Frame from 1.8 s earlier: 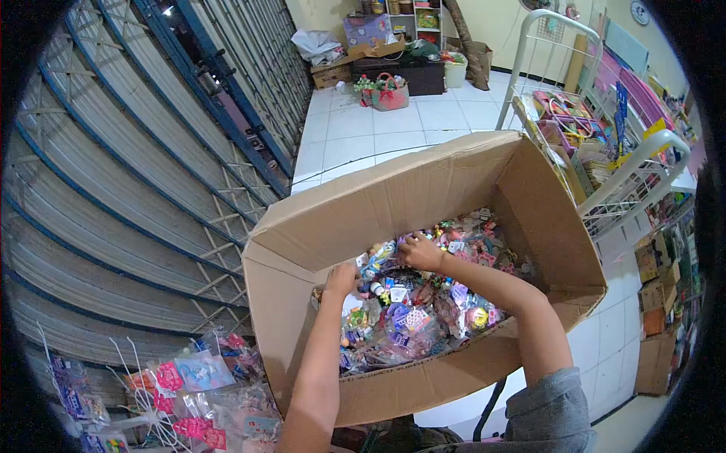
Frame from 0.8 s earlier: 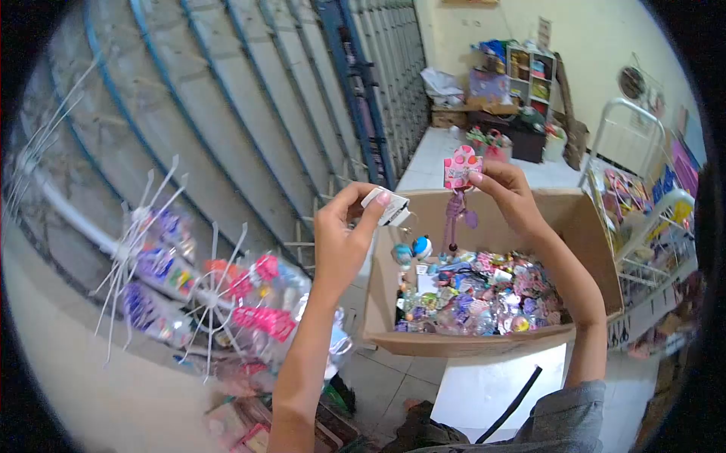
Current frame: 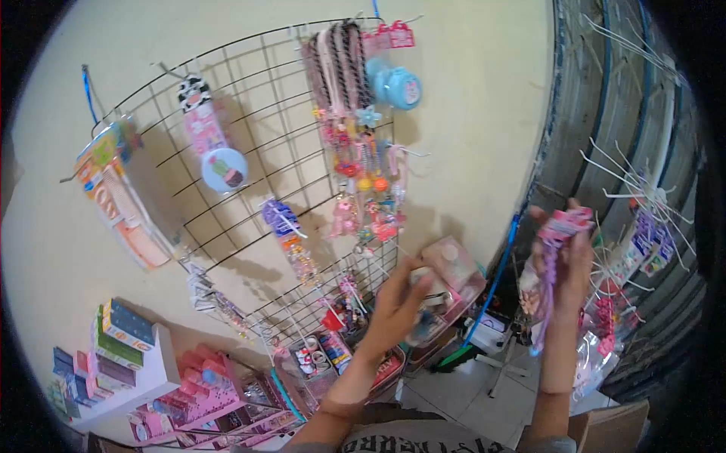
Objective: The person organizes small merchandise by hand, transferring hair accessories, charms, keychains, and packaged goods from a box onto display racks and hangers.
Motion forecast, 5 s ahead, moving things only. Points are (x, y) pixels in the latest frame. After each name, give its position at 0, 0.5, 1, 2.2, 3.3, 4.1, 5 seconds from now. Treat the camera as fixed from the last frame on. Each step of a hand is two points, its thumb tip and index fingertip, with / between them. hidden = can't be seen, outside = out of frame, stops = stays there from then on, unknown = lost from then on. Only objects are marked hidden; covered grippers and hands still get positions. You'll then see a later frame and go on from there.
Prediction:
purple braided hair accessory on pink dotted card: (554, 255) (444, 203) (409, 254) (374, 327) (351, 294) stops
blue and white charm keychain on white card: (427, 297) (326, 347) (324, 345) (297, 363) (316, 338) (346, 352) (300, 370)
teal figure keychain on white card: hidden hidden hidden (284, 360) hidden (326, 368) (282, 392)
left hand: (427, 277)/(428, 272) (311, 321)/(315, 324) (307, 329)/(310, 329) (275, 350)/(275, 352) (282, 320)/(310, 314) (300, 363)/(322, 352) (260, 381)/(274, 380)
right hand: (580, 230)/(560, 198) (435, 217)/(442, 194) (421, 227)/(406, 217) (375, 316)/(374, 312) (348, 340)/(347, 326) (352, 360)/(351, 359) (302, 371)/(299, 364)

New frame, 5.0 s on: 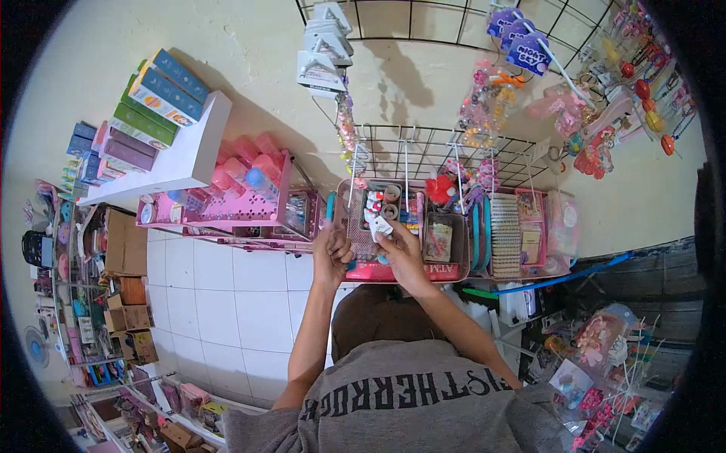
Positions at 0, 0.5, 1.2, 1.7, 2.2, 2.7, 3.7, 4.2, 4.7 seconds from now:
blue and white charm keychain on white card: (381, 236) (357, 215) (364, 172) (358, 176) (358, 176) hidden hidden hidden hidden
teal figure keychain on white card: (339, 249) (322, 230) (331, 219) (347, 213) (347, 215) (357, 201) hidden hidden hidden
left hand: (321, 220)/(340, 228) (298, 211)/(329, 212) (316, 206)/(329, 205) (334, 206)/(340, 204) (333, 207)/(338, 204) (342, 195)/(345, 192) (521, 432)/(529, 425) outside outside
right hand: (381, 235)/(380, 222) (355, 214)/(353, 212) (361, 176)/(359, 177) (360, 222)/(359, 212) (367, 185)/(374, 174) (361, 204)/(366, 201) outside outside outside

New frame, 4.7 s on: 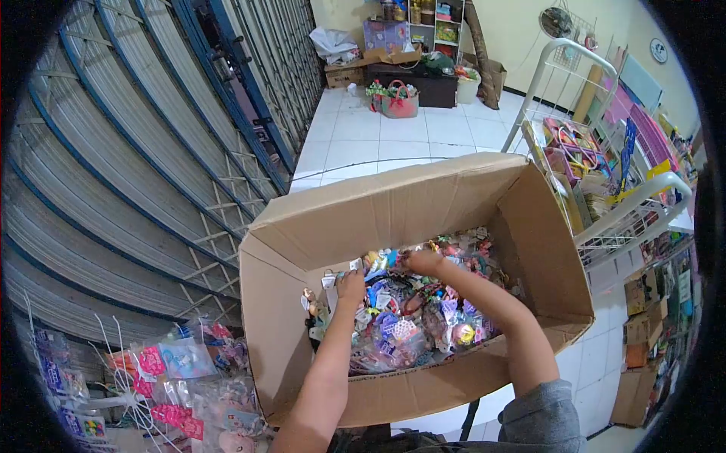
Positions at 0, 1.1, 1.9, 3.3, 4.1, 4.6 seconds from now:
right hand: (410, 268)/(411, 266) outside unknown

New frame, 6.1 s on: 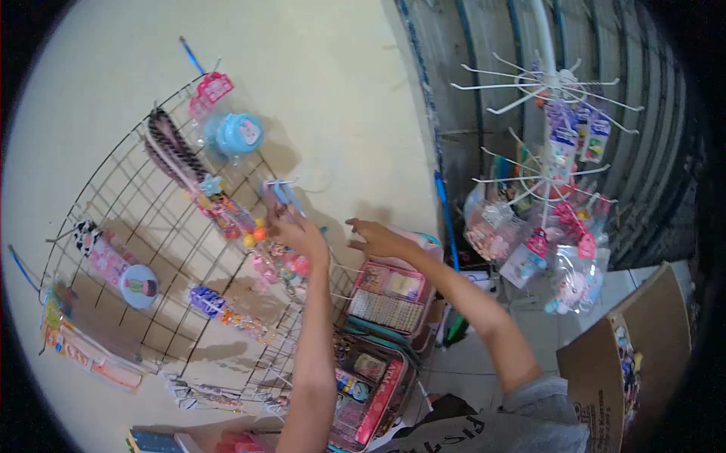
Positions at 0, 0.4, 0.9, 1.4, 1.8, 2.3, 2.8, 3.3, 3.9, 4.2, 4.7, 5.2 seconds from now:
black lanyard with green charm: hidden hidden hidden hidden (644, 373) (664, 370) hidden (665, 279) (373, 313) (267, 312) (224, 319) (243, 290)
pink braided hair accessory on pink dotted card: hidden hidden hidden hidden hidden (635, 394) hidden (674, 307) (417, 306) (308, 320) (259, 303) (271, 275)
left hand: (295, 208)/(276, 204) (573, 294)/(567, 281) (646, 347)/(647, 342) (623, 370)/(625, 364) (647, 362)/(648, 359) (667, 362)/(669, 358) unknown
right hand: (346, 244)/(349, 226) (597, 343)/(597, 334) (648, 373)/(649, 370) (633, 384)/(634, 383) (628, 394)/(635, 386) (632, 393)/(631, 394) unknown

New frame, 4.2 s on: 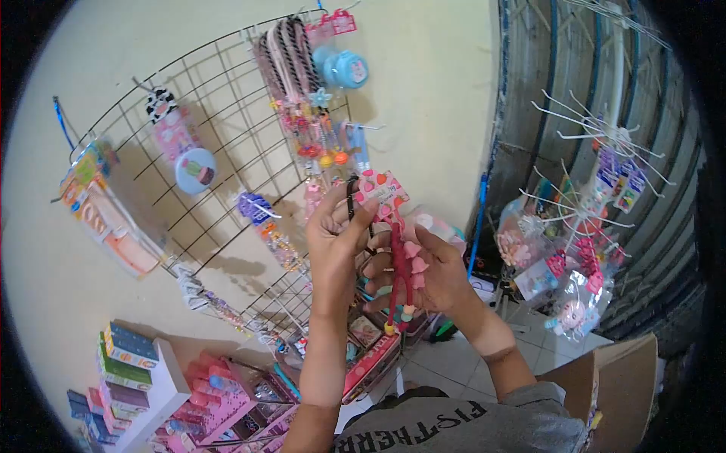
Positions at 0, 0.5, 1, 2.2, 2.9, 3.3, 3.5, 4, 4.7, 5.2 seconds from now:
black lanyard with green charm: (357, 215) (310, 211) (337, 191) (326, 252) (290, 312) (264, 365) (261, 372) (257, 375) stops
pink braided hair accessory on pink dotted card: (395, 232) (366, 192) (398, 172) (456, 148) (395, 173) (360, 240) (354, 248) (350, 266) (349, 296) (345, 293)
left hand: (375, 202)/(370, 188) (325, 195)/(304, 175) (352, 172)/(328, 153) (322, 239)/(311, 226) (284, 306)/(272, 292) (253, 360)/(242, 351) (250, 369)/(238, 360) (243, 375)/(231, 367) stops
right hand: (419, 225)/(375, 237) (372, 252)/(355, 235) (402, 209)/(395, 193) (449, 143)/(439, 146) (401, 170)/(393, 171) (382, 241)/(380, 242) (382, 237)/(378, 238) (373, 259)/(369, 258) (367, 294)/(365, 292) (362, 290)/(361, 289)

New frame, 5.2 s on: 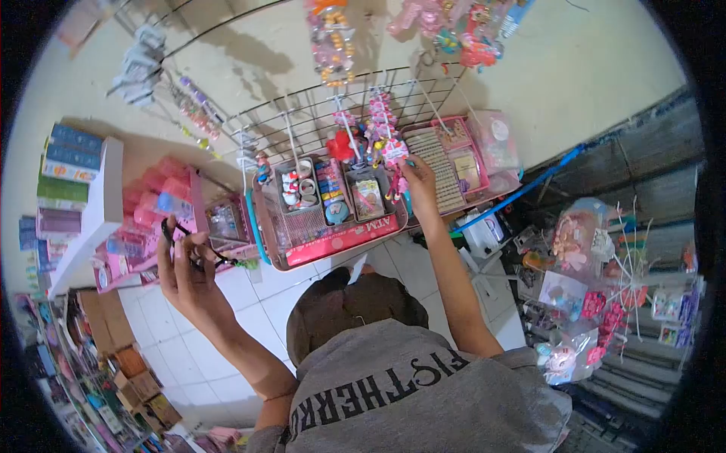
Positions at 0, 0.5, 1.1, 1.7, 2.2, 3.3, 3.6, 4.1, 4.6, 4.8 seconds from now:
black lanyard with green charm: (198, 249) (261, 216) (297, 215) (386, 170) hidden hidden hidden hidden hidden hidden
pink braided hair accessory on pink dotted card: (396, 163) (420, 163) (431, 134) (431, 134) (431, 134) hidden hidden hidden hidden hidden
clear accessory packet with purple header: hidden hidden hidden hidden hidden hidden hidden (488, 404) (471, 431) (483, 427)
left hand: (177, 245)/(168, 220) (236, 202)/(232, 177) (279, 192)/(290, 181) (357, 151)/(361, 143) unknown
right hand: (403, 161)/(402, 158) (397, 164)/(398, 162) (391, 165)/(427, 144) (415, 189)/(416, 149) unknown

